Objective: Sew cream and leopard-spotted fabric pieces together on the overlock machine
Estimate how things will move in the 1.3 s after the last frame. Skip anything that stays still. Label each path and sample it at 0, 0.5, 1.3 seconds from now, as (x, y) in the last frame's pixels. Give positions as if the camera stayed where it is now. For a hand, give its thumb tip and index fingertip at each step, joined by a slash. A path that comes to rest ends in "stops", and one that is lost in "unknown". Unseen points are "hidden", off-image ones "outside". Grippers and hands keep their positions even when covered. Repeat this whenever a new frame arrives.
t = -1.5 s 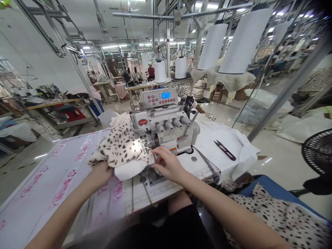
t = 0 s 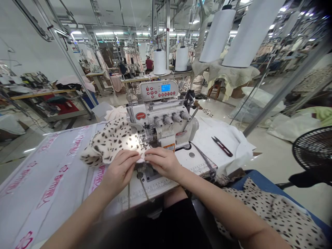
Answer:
cream and leopard-spotted fabric pieces: (113, 141) (115, 142) (107, 129)
left hand: (133, 162)/(142, 157) (133, 165)/(141, 161) (133, 133)/(135, 135)
right hand: (150, 160)/(145, 160) (152, 159)/(147, 161) (165, 166)/(160, 162)

